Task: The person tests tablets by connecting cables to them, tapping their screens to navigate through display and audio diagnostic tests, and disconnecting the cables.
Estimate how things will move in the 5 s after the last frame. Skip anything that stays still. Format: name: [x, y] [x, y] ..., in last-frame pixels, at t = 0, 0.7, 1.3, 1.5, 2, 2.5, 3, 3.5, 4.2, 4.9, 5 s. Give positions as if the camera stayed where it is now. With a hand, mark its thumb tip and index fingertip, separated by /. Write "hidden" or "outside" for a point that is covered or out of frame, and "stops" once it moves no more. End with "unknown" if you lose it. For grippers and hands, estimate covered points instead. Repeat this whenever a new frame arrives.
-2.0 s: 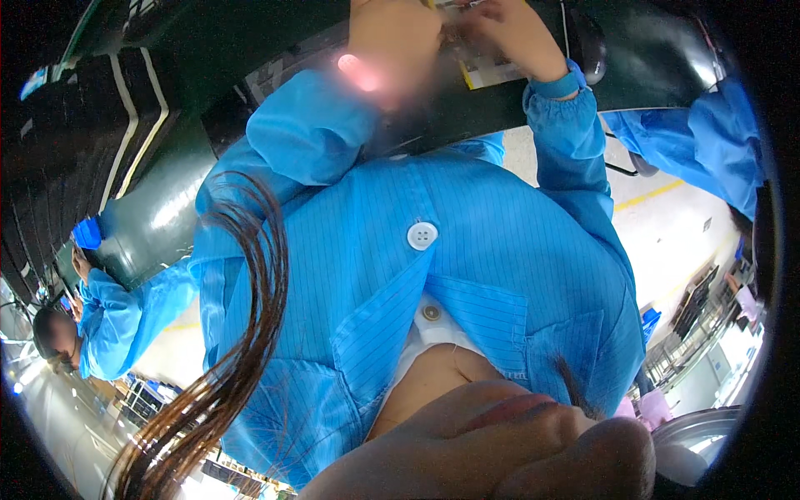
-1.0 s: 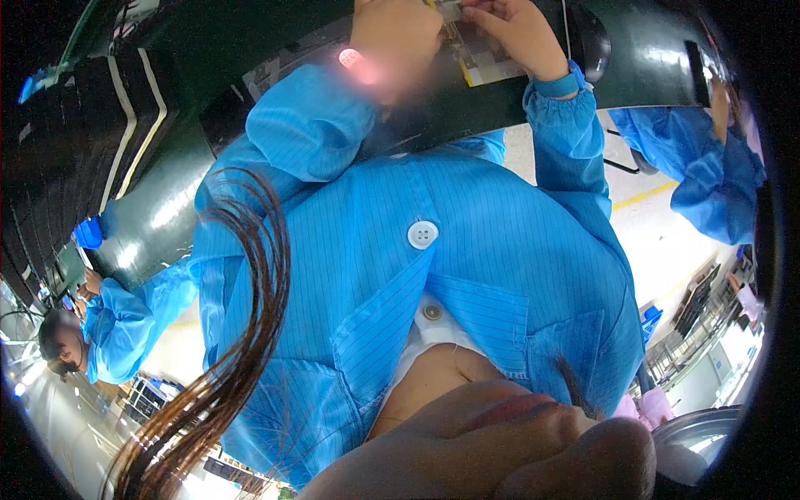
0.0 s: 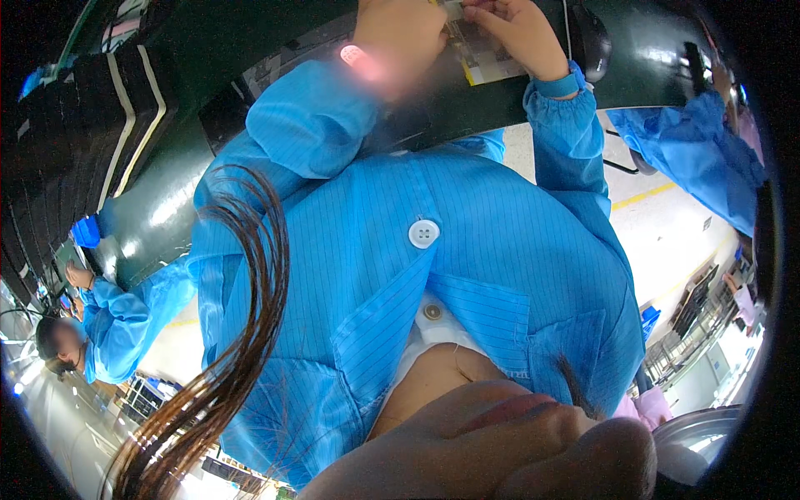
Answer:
black tablet: [310, 57] [310, 57] [310, 57] [310, 57] [310, 57] [285, 106] [289, 114] [298, 98] [293, 66] [316, 61] [318, 57]
left hand: [440, 32]/[427, 27] [444, 30]/[433, 25] [481, 60]/[530, 26] [439, 339]/[567, 387] [209, 171]/[181, 142] [246, 147]/[219, 126] [254, 153]/[225, 126] [195, 118]/[206, 92] [189, 80]/[228, 57] [237, 80]/[234, 50] [216, 78]/[228, 54]
right hand: [471, 11]/[470, 9] [469, 50]/[466, 28] [481, 35]/[469, 12] [499, 1]/outside [492, 0]/outside [407, 104]/[413, 64] [403, 113]/[409, 73] [454, 77]/[474, 55] [194, 37]/[203, 19] [384, 74]/[314, 11] [416, 42]/outside

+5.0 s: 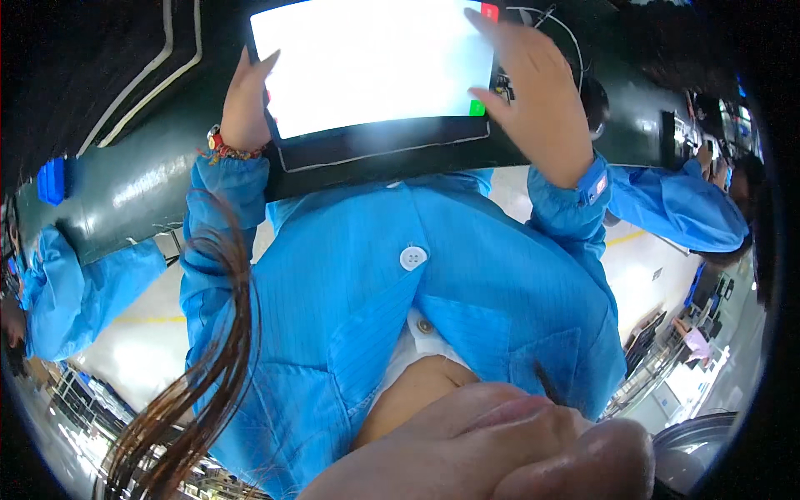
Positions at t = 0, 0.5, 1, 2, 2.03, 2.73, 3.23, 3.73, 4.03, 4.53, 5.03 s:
black tablet: [378, 65] [370, 76] [369, 80] [343, 49] [345, 47] [366, 56] [359, 76] [384, 68] [380, 71] [374, 75] [370, 67]
left hand: [270, 50]/[279, 34] [217, 45]/[268, 30] [218, 40]/[262, 32] [241, 74]/[252, 55] [244, 70]/[254, 50] [241, 43]/[273, 30] [231, 40]/[272, 29] [252, 22]/[311, 9] [246, 26]/[305, 11] [235, 26]/[300, 6] [233, 37]/[277, 24]
right hand: [475, 79]/[472, 23] [350, 99]/[319, 74] [495, 6]/outside [355, 41]/[347, 27] [333, 56]/[328, 43] [560, 53]/[560, 43] [472, 67]/[467, 23] [466, 101]/[471, 97] [487, 119]/[505, 126] [423, 138]/[445, 138] [492, 72]/[494, 62]

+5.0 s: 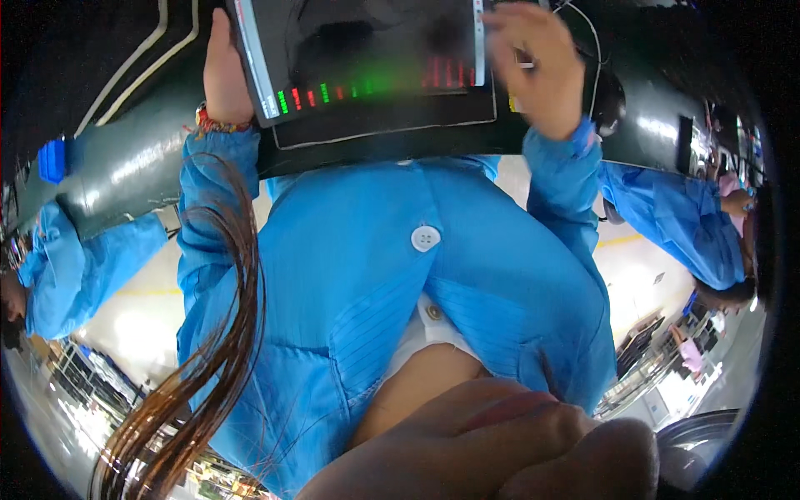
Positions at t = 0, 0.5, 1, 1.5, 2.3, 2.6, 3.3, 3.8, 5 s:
black tablet: [362, 44] [346, 35] [335, 41] [324, 46] [344, 37] [352, 37] [338, 37] [337, 41] [317, 49]
white cable: [590, 22] [594, 35] [602, 63] [602, 59] [577, 14] [577, 14] [583, 19] [601, 48] [610, 72]
left hand: [222, 18]/[268, 2] [205, 17]/[245, 3] unknown
right hand: [489, 49]/[492, 39] [504, 14]/[503, 9] [497, 30]/[492, 17] [494, 34]/[488, 22] [598, 95]/[613, 81] [599, 96]/[614, 82] [467, 37]/[464, 13] [470, 36]/[478, 16] [483, 25]/[477, 21]

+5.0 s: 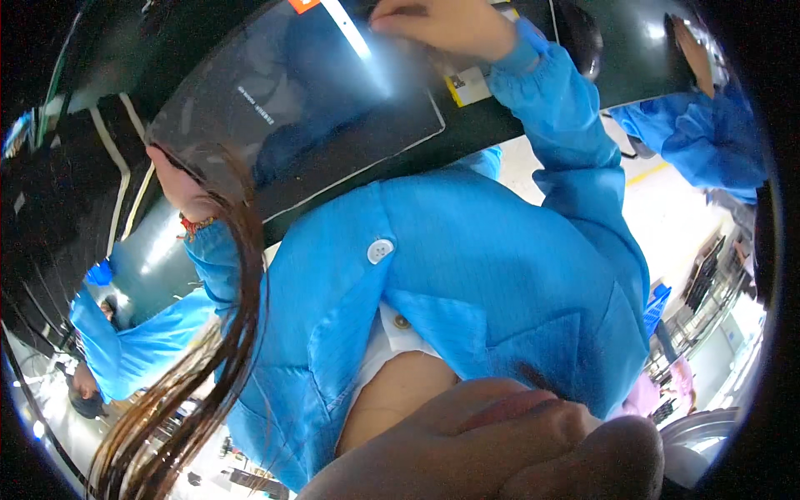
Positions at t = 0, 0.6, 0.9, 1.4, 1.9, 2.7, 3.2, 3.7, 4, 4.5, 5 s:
black tablet: [269, 106] [297, 88] [298, 93] [301, 93] [298, 97] [297, 93] [293, 95] [278, 94] [264, 100] [312, 89] [287, 95]
white cable: [552, 12] outside outside outside outside outside outside [539, 3] [541, 8] outside outside
black cable with metal plug: outside outside outside [471, 2] [451, 7] [397, 26] stops
left hand: [151, 150]/[172, 122] [167, 137]/[188, 108] [167, 135]/[188, 107] [167, 134]/[186, 106] [164, 132]/[187, 102] [167, 135]/[188, 108] [164, 134]/[188, 109] [155, 143]/[176, 115] [145, 156]/[165, 125] [181, 124]/[211, 93] [163, 139]/[189, 113]
right hand: [391, 24]/[387, 20] [576, 29]/[575, 8] [535, 42]/[533, 11] [427, 28]/[409, 5] [423, 9]/outside outside outside [391, 26]/[392, 21] [384, 32]/[385, 28] [443, 24]/[426, 8] [389, 35]/[385, 15]

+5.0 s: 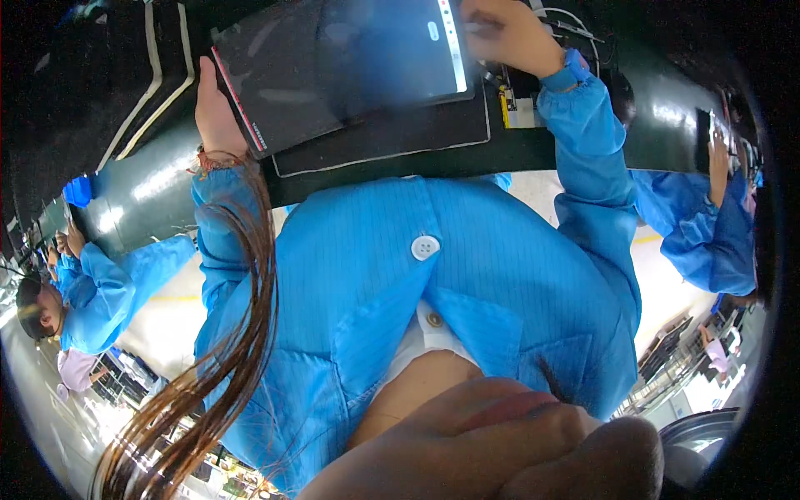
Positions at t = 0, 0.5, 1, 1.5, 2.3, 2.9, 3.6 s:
black tablet: [344, 62] [354, 58] [360, 56] [353, 61] [355, 59] [347, 75] [352, 79]
white cable: [575, 18] [553, 13] stops
left hand: [204, 61]/[239, 46] [215, 50]/[246, 36] [214, 49]/[244, 35] [217, 33]/[264, 13] [211, 56]/[234, 37] [207, 53]/[238, 35] [221, 55]/[233, 36]
right hand: [468, 41]/[470, 23] [480, 56]/outside [494, 48]/outside [480, 129]/[496, 126] [510, 37]/[507, 24] [543, 35]/[540, 32] [509, 68]/[516, 28]

